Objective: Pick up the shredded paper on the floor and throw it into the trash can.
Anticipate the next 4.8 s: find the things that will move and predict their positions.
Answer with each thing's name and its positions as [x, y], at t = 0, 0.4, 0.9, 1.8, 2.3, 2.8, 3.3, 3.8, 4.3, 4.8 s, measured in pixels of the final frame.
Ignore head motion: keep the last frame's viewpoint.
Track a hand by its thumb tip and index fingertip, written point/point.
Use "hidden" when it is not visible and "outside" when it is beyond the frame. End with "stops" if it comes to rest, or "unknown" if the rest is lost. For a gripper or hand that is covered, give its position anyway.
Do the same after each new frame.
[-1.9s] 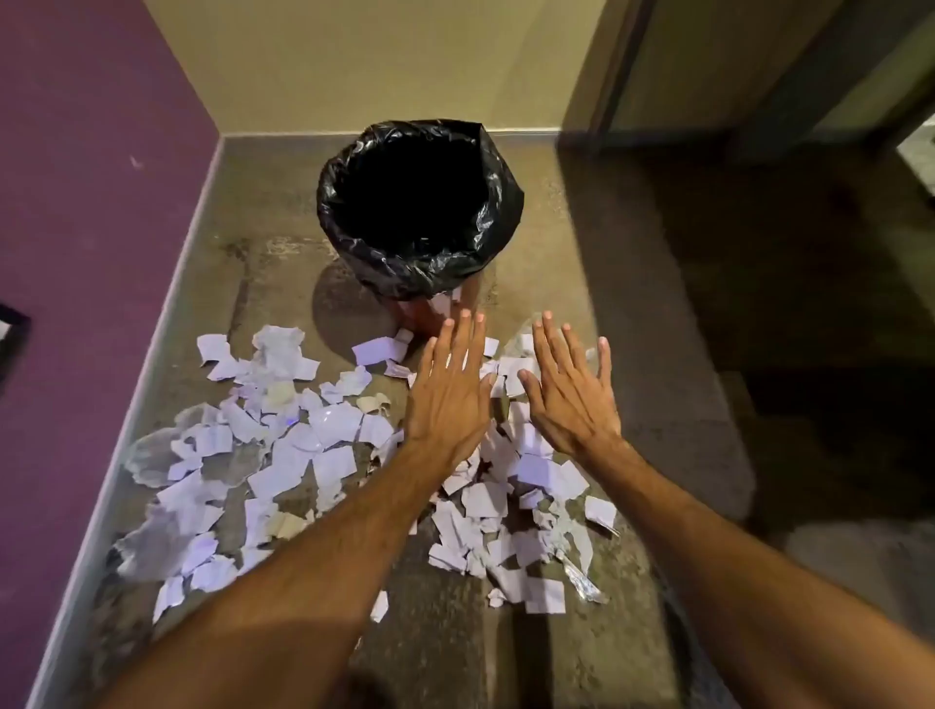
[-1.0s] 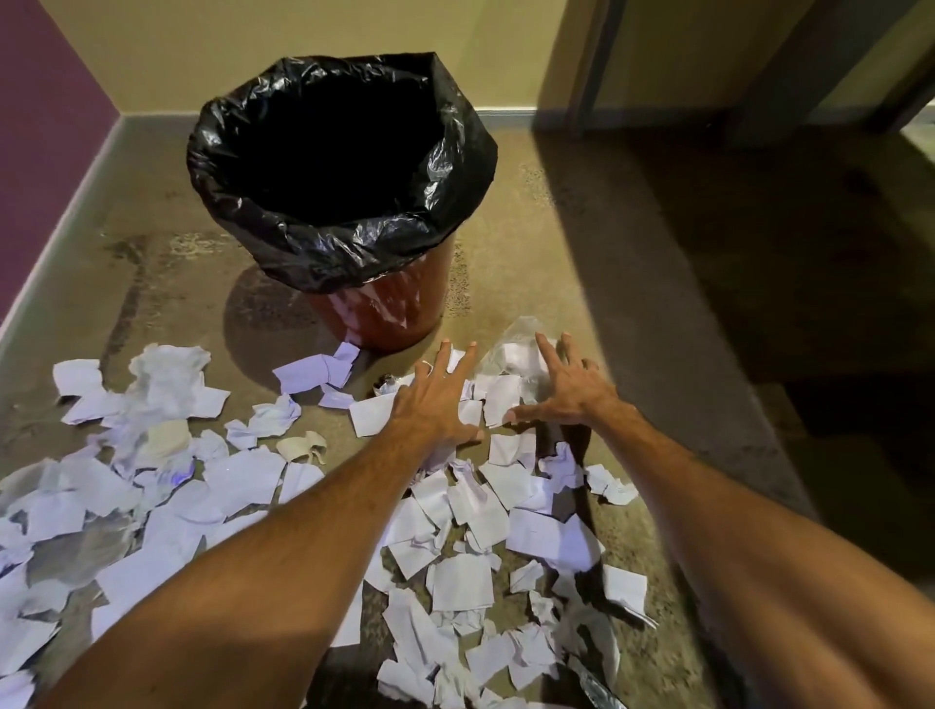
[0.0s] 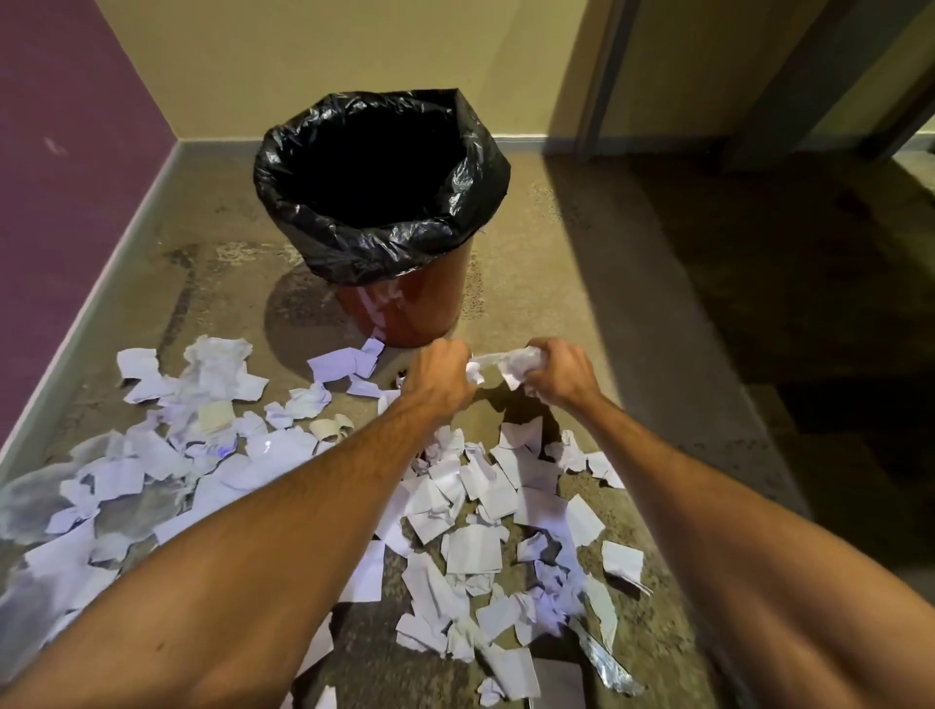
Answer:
handful of white paper scraps: [472, 373] [458, 286] [340, 115] hidden hidden hidden hidden hidden hidden hidden
handful of white paper scraps: [519, 364] [564, 272] [369, 82] hidden hidden hidden hidden hidden hidden hidden
handful of white paper scraps: [479, 479] [479, 479] [479, 479] [479, 479] [479, 479] [472, 486] [483, 482] [442, 394] [329, 143] [353, 119]
handful of white paper scraps: [535, 494] [535, 494] [535, 494] [535, 494] [535, 494] [523, 484] [525, 485] [500, 399] [408, 159] [403, 116]
left hand: [471, 389]/[465, 374] [453, 296]/[448, 293] [320, 149]/[328, 143] [362, 167]/[378, 148] [479, 396]/[493, 379] [495, 531]/[489, 441] [464, 488]/[472, 453] [422, 394]/[429, 382] [320, 161]/[324, 150] [338, 131]/[343, 120]
right hand: [530, 379]/[534, 345] [550, 290]/[559, 261] [402, 148]/[413, 111] [465, 135]/[444, 127] [534, 400]/[510, 381] [532, 525]/[496, 439] [534, 480]/[516, 463] [496, 402]/[503, 383] [401, 186]/[428, 160] [404, 122]/[416, 105]

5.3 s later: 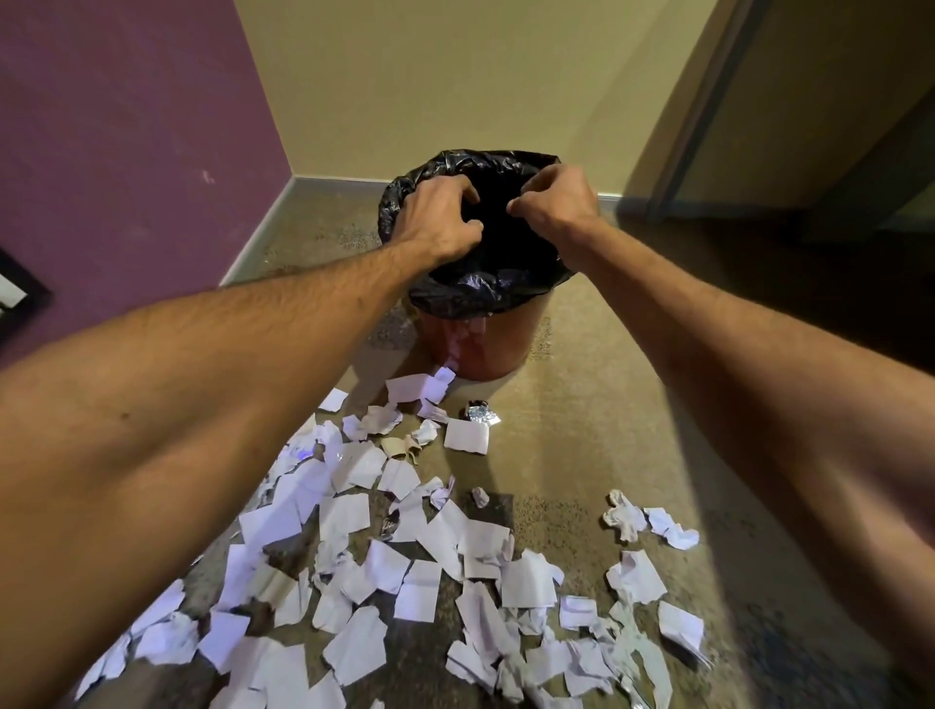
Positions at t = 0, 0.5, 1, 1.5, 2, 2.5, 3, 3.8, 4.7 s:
handful of white paper scraps: [527, 580] [527, 580] [532, 593] [536, 606] [560, 593] [535, 424] [505, 176] hidden hidden
handful of crumpled paper strips: [637, 537] [637, 537] [631, 543] [621, 550] [630, 587] [605, 422] [570, 174] hidden hidden
left hand: [476, 225]/[474, 194] [563, 312]/[572, 293] [593, 573]/[595, 514] [564, 640]/[571, 555] [559, 601]/[565, 568] [539, 437]/[539, 412] [497, 189]/[504, 167] [500, 234]/[492, 209] [605, 642]/[627, 576]
right hand: [510, 206]/[520, 199] [621, 352]/[600, 339] [624, 611]/[627, 500] [618, 610]/[607, 519] [627, 586]/[629, 582] [606, 446]/[611, 436] [574, 190]/[579, 174] [523, 196]/[514, 190] [654, 588]/[642, 544]

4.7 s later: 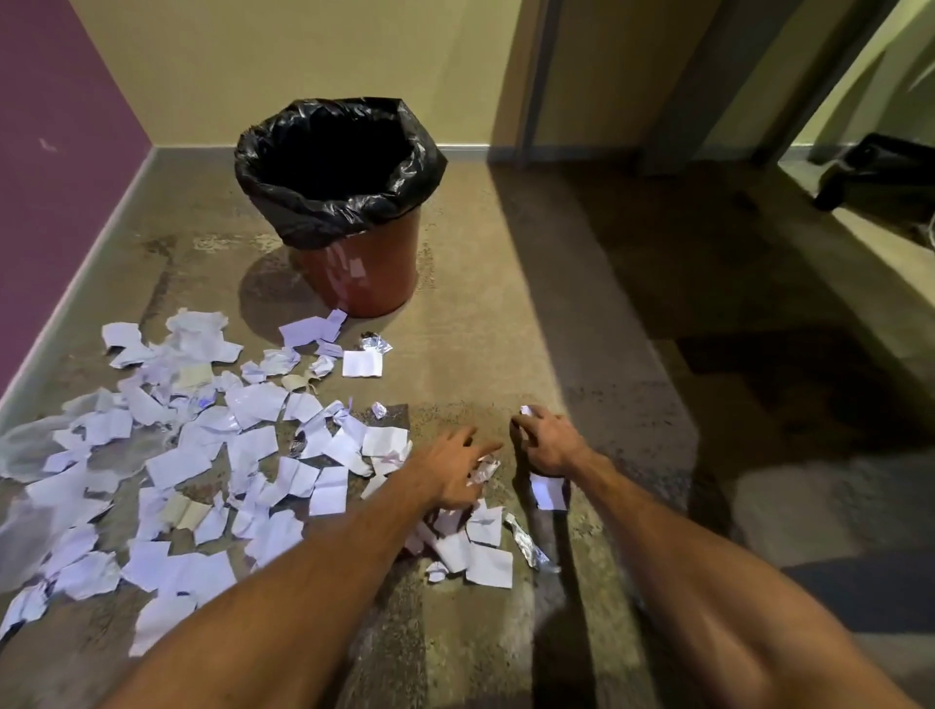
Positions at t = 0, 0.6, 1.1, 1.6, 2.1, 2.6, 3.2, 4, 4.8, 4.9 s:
bunch of white paper scraps: [482, 529] [487, 538] [476, 540] [452, 532] [447, 410] [396, 206] [343, 144] hidden hidden hidden
bunch of white paper scraps: hidden hidden hidden hidden [397, 535] [397, 535] [397, 535] [397, 535] [385, 528] [383, 522]
left hand: [484, 489]/[499, 440] [476, 590]/[489, 483] [461, 560]/[475, 492] [440, 525]/[441, 510] [402, 422]/[407, 399] [354, 205]/[355, 191] [314, 142]/[312, 128] [330, 250]/[345, 231] [379, 592]/[381, 488] [383, 576]/[376, 490]
right hand: [523, 448]/[515, 420] [505, 523]/[543, 488] [488, 588]/[493, 505] [461, 546]/[464, 531] [461, 438]/[476, 436] [398, 233]/[407, 227] [339, 150]/[366, 144] [398, 232]/[386, 234] [397, 584]/[400, 467] [388, 568]/[400, 478]

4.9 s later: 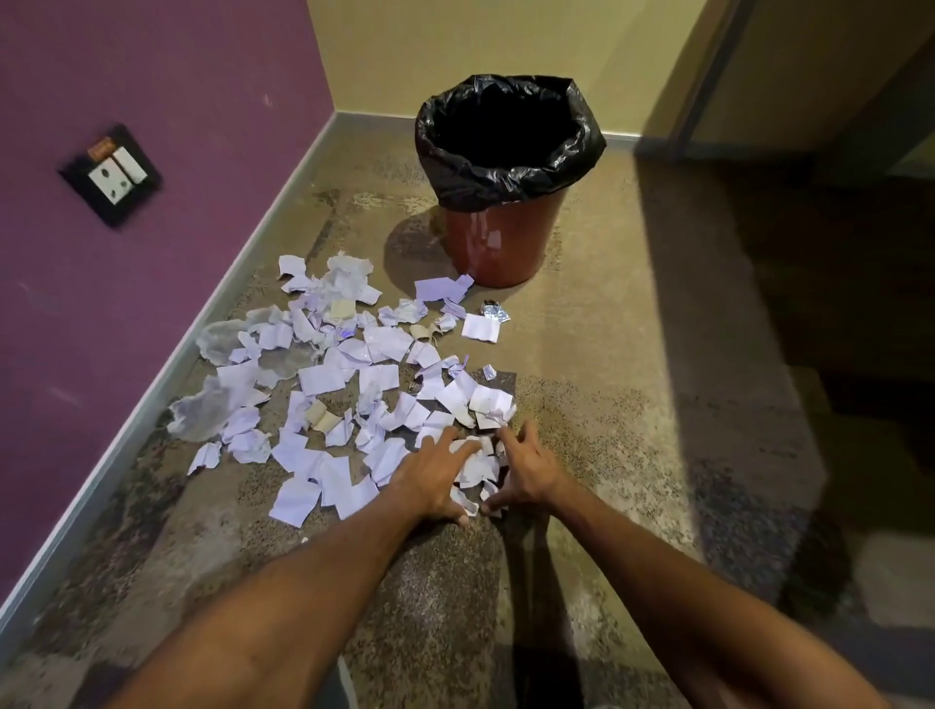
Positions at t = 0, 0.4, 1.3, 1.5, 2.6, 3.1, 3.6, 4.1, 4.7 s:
bunch of white paper scraps: [478, 471] [470, 455] [506, 154] [522, 116] hidden hidden hidden hidden hidden
bunch of paper scraps with foil: [460, 308] [460, 308] [460, 308] [460, 308] [460, 308] [451, 301] [442, 305] [434, 325] [469, 290]
left hand: [471, 517]/[477, 440] [457, 454]/[465, 438] [471, 159]/[473, 161] [499, 126]/[487, 132] [431, 203]/[438, 195] [451, 337]/[429, 275] [435, 324]/[425, 295] [419, 330]/[416, 318] [440, 293]/[436, 287]
right hand: [479, 510]/[500, 436] [465, 470]/[470, 446] [520, 185]/[531, 181] [532, 130]/[545, 128] [513, 232]/[508, 233] [463, 336]/[482, 293] [435, 326]/[449, 285] [443, 337]/[447, 328] [477, 300]/[492, 297]

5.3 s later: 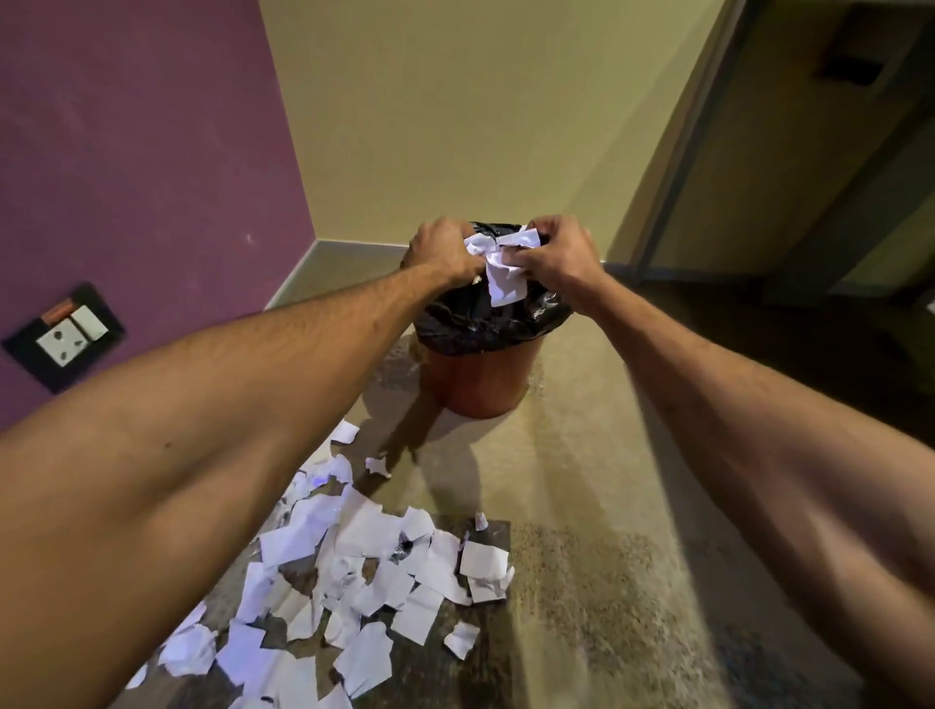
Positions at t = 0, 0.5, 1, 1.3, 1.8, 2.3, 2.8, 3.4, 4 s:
bunch of paper scraps with foil: [501, 260] [490, 276] hidden hidden hidden hidden hidden hidden hidden
bunch of white paper scraps: [438, 563] [438, 563] [438, 563] [438, 563] [433, 558] [417, 552] [411, 536] [436, 429] [489, 244]
left hand: [482, 258]/[470, 257] [491, 279]/[472, 261] [487, 287]/[483, 277] [462, 375]/[458, 353] [420, 592]/[406, 510] [403, 591]/[408, 517] [378, 555]/[375, 544] [390, 429]/[394, 424] [457, 224]/[455, 224]
right hand: [502, 259]/[521, 260] [508, 279]/[510, 267] [532, 288]/[519, 271] [518, 372]/[507, 366] [451, 609]/[485, 513] [410, 596]/[433, 527] [438, 552]/[436, 524] [485, 459]/[475, 437] [513, 253]/[518, 242]

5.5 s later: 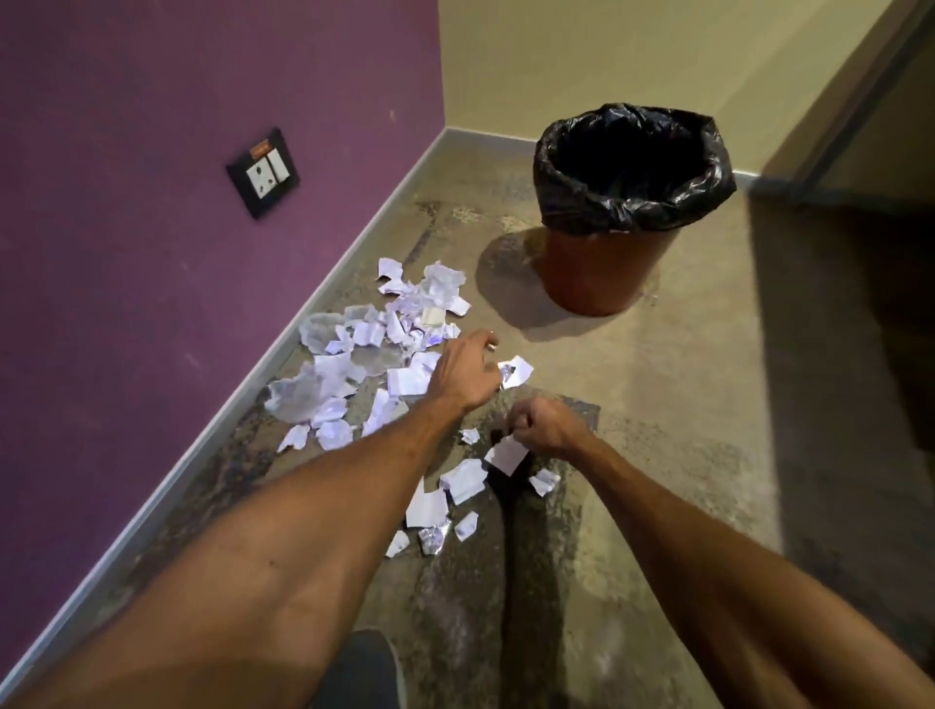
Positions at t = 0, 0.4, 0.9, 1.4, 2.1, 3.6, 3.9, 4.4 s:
bunch of white paper scraps: [444, 500] [441, 497] [426, 496] [422, 512] [466, 405] hidden hidden hidden
left hand: [488, 368]/[497, 345] [438, 471]/[418, 421] [422, 550]/[397, 448] [405, 542]/[406, 473] [441, 415]/[435, 375] [585, 168]/[589, 152] [489, 280]/[494, 262] [415, 508]/[427, 496]
right hand: [525, 438]/[512, 434] [529, 492]/[520, 424] [448, 525]/[444, 438] [425, 548]/[419, 475] [480, 427]/[491, 417] [658, 155]/[636, 154] [534, 297]/[519, 303] [460, 529]/[462, 518]

